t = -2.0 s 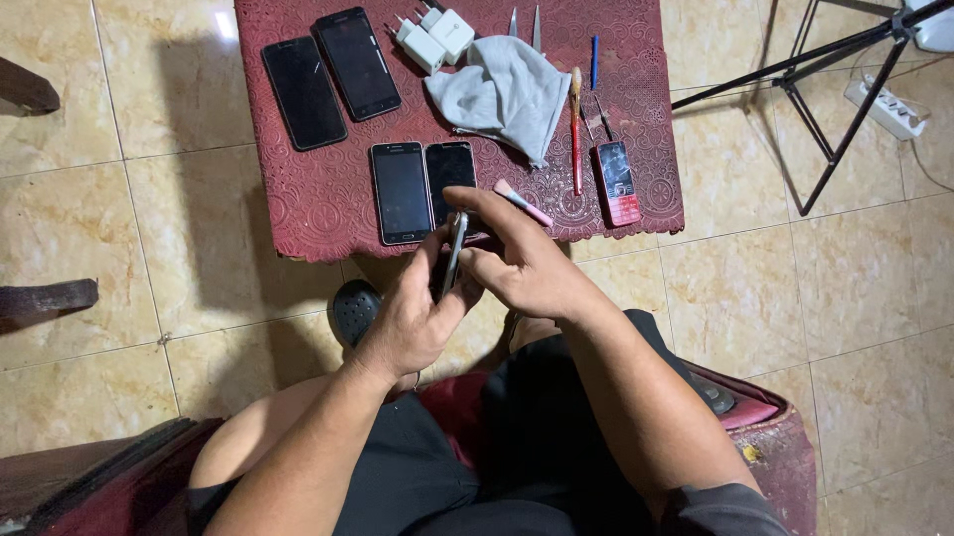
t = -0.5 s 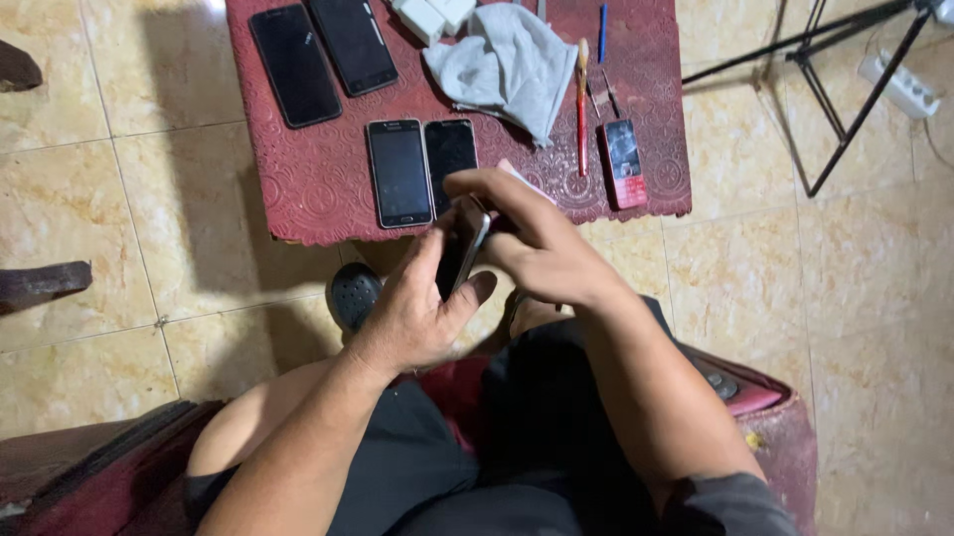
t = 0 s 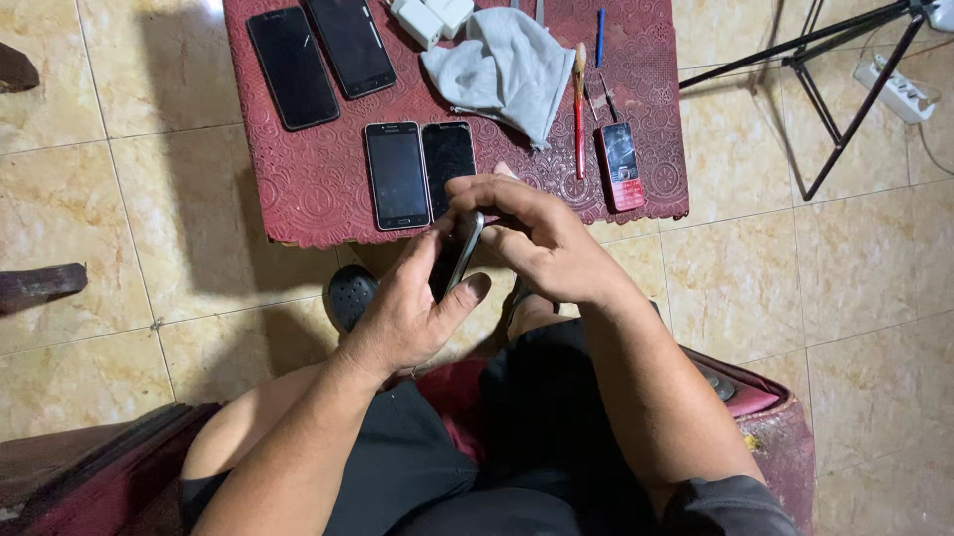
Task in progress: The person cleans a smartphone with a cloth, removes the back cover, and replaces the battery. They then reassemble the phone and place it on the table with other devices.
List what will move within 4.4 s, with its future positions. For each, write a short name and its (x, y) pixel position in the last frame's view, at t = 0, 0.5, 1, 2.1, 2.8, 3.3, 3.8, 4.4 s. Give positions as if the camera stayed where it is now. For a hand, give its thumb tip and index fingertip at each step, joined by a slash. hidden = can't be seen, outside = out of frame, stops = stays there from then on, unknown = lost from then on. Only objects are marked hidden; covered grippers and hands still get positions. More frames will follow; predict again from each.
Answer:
right hand: (495, 240)/(461, 208) (504, 246)/(462, 226) (513, 253)/(463, 236) (510, 247)/(465, 216) (511, 248)/(466, 219) (501, 253)/(455, 216) (503, 257)/(452, 216) (495, 257)/(439, 203)

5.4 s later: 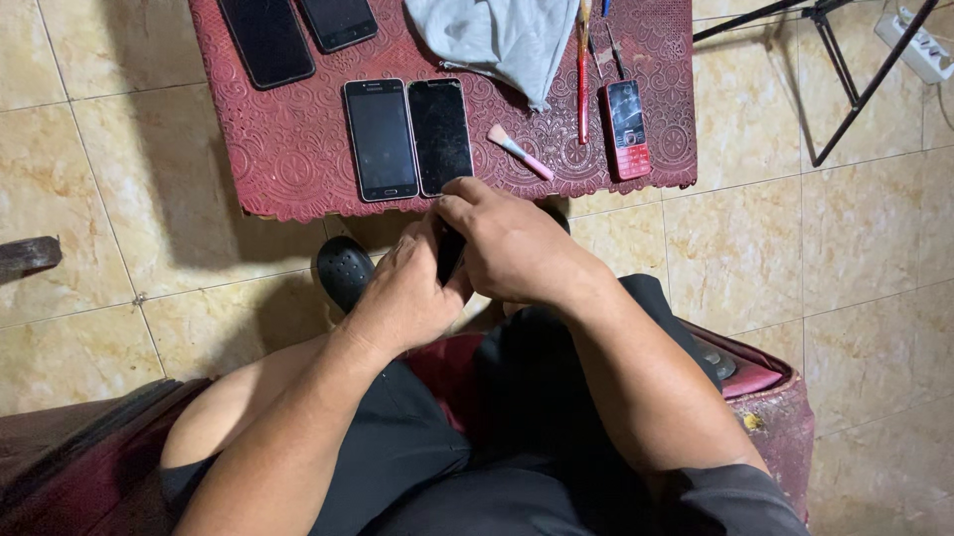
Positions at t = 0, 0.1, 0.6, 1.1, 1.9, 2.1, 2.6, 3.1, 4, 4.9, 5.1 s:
white smartphone with black back cover: (449, 250) (449, 251) (449, 253) (449, 246) (454, 252) (458, 255) (462, 259) (461, 262) (467, 266) (467, 273) (466, 276)
left hand: (478, 272)/(447, 215) (476, 270)/(448, 212) (477, 272)/(448, 214) (473, 261)/(455, 210) (483, 277)/(450, 215) (483, 284)/(445, 212) (479, 284)/(446, 220) (478, 286)/(447, 226) (472, 294)/(448, 238) (467, 303)/(439, 253) (460, 306)/(437, 260)
right hand: (468, 255)/(434, 202) (470, 250)/(433, 200) (467, 251)/(436, 201) (477, 242)/(437, 191) (475, 251)/(445, 206) (476, 263)/(447, 215) (483, 278)/(457, 218) (481, 270)/(456, 224) (488, 276)/(460, 231) (485, 284)/(459, 236) (482, 279)/(456, 237)

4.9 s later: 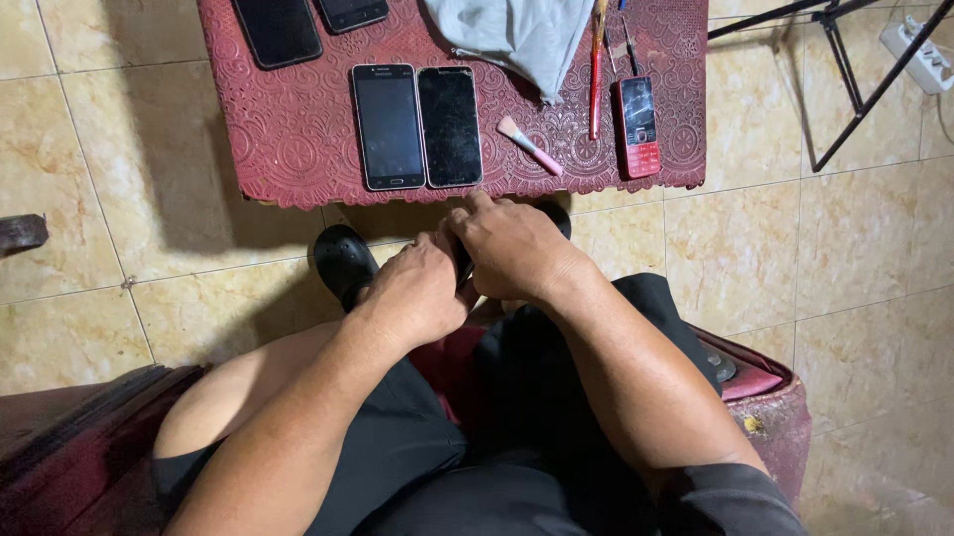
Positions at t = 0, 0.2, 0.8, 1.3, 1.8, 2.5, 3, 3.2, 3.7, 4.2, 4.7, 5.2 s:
white smartphone with black back cover: (462, 264) (461, 267) (464, 279) (465, 294) (467, 284) (469, 270) (469, 270) (454, 291) (454, 287) (448, 253) (432, 168) (402, 215)
light gray cloth: (514, 31) (514, 31) (514, 31) (514, 31) (514, 31) (514, 31) (514, 31) (514, 31) (514, 31) (514, 31) (514, 31) (537, 6)
left hand: (468, 294)/(441, 243) (460, 297)/(438, 249) (455, 300)/(439, 253) (453, 305)/(438, 265) (446, 299)/(442, 279) (422, 240)/(409, 219) (400, 260)/(386, 231) (393, 278)/(380, 237) (414, 272)/(401, 235) (435, 226)/(419, 208) (428, 209)/(393, 118) (432, 177)/(459, 191)
right hand: (486, 275)/(462, 226) (484, 270)/(458, 227) (484, 266)/(458, 227) (478, 268)/(457, 232) (469, 262)/(452, 238) (449, 246)/(427, 227) (450, 266)/(458, 266) (456, 251)/(464, 248) (446, 249)/(454, 239) (414, 255)/(397, 230) (427, 153)/(429, 132) (532, 51)/(576, 3)

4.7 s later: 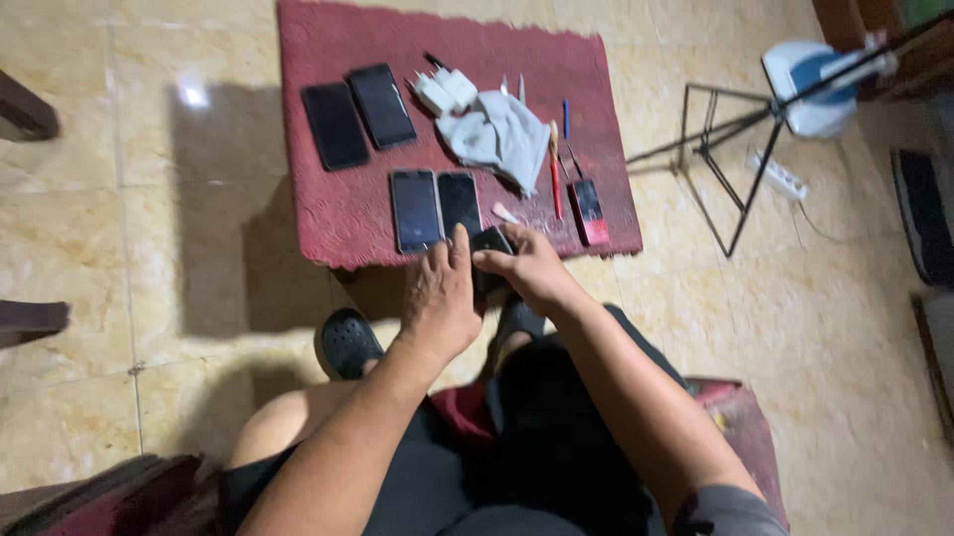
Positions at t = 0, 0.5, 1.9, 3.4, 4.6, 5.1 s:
white smartphone with black back cover: (489, 259) (470, 284) (474, 332) (429, 259) (458, 273) (435, 258)
light gray cloth: (496, 137) (553, 177) (507, 246) (488, 265) (490, 277) (486, 291)
left hand: (468, 300)/(454, 232) (485, 269)/(497, 285) (463, 275)/(492, 267) (379, 223)/(429, 220) (425, 249)/(459, 251) (383, 237)/(437, 247)
right hand: (476, 257)/(476, 245) (542, 207)/(572, 183) (493, 289)/(491, 233) (496, 291)/(491, 243) (477, 317)/(470, 283) (461, 340)/(461, 307)

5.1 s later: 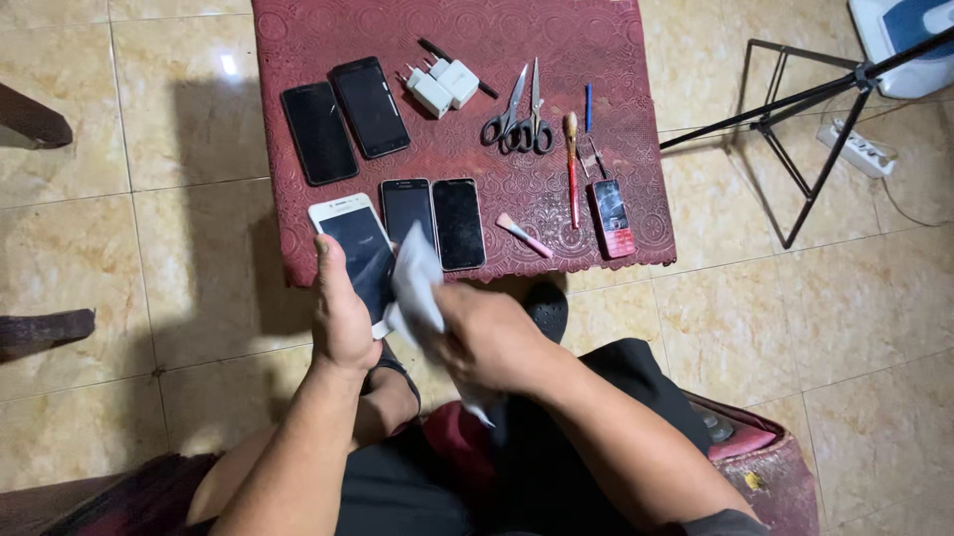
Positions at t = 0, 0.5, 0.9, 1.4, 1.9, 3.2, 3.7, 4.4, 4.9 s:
white smartphone with black back cover: (359, 264) (356, 262) (397, 277) (399, 261) (402, 261) (369, 275) (383, 279) (400, 289) (405, 297)
light gray cloth: (420, 293) (413, 315) (524, 189) (480, 164) (480, 164) (480, 164) (480, 164) (491, 154) (483, 156)
left hand: (315, 241)/(383, 238) (316, 238)/(384, 243) (343, 242)/(419, 247) (385, 251)/(397, 252) (374, 250)/(389, 248) (338, 249)/(388, 258) (364, 256)/(400, 260) (404, 262)/(420, 268) (410, 268)/(425, 275)
right hand: (418, 341)/(412, 305) (437, 361)/(406, 307) (531, 207)/(527, 165) (406, 324)/(414, 288) (427, 280)/(417, 273) (404, 339)/(393, 304) (413, 326)/(402, 294) (501, 196)/(515, 193) (487, 195)/(476, 172)

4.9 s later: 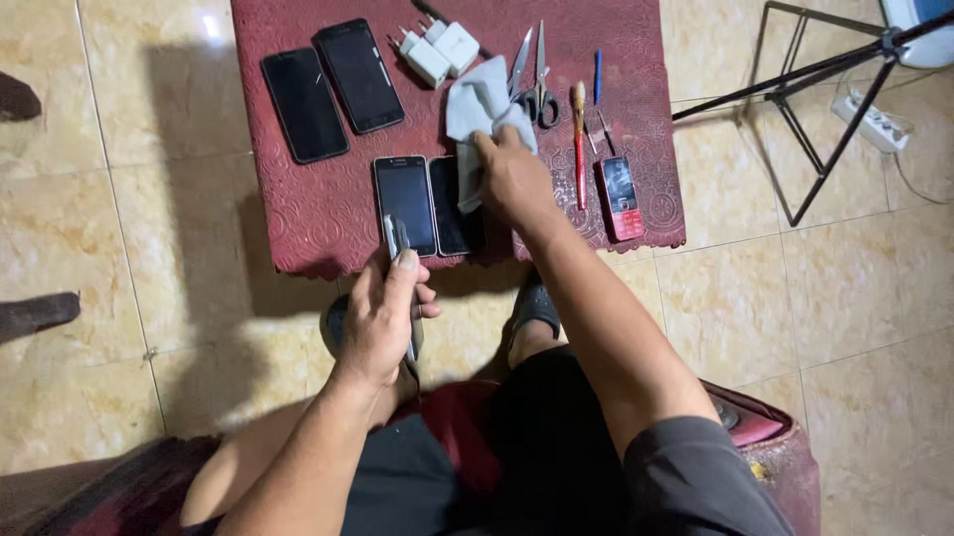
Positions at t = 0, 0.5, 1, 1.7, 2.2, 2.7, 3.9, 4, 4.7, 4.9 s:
white smartphone with black back cover: (400, 283) (395, 276) (434, 289) (454, 276) (454, 283) (455, 275) (398, 255) (395, 253) (371, 259) (379, 264)
light gray cloth: (484, 119) (617, 57) (594, 98) stops
left hand: (404, 253)/(420, 257) (398, 249)/(415, 256) (447, 279)/(454, 253) (468, 295)/(463, 258) (476, 300)/(458, 257) (468, 295)/(470, 260) (419, 256)/(394, 224) (415, 256)/(390, 225) (346, 240)/(396, 242) (341, 239)/(403, 237)
right hand: (487, 161)/(475, 135) (635, 73)/(639, 51) (456, 253)/(434, 207) (487, 266)/(444, 227) (496, 279)/(438, 228) (504, 280)/(445, 218) (434, 300)/(407, 239) (432, 304)/(403, 249) (402, 322)/(393, 273) (398, 320)/(396, 268)

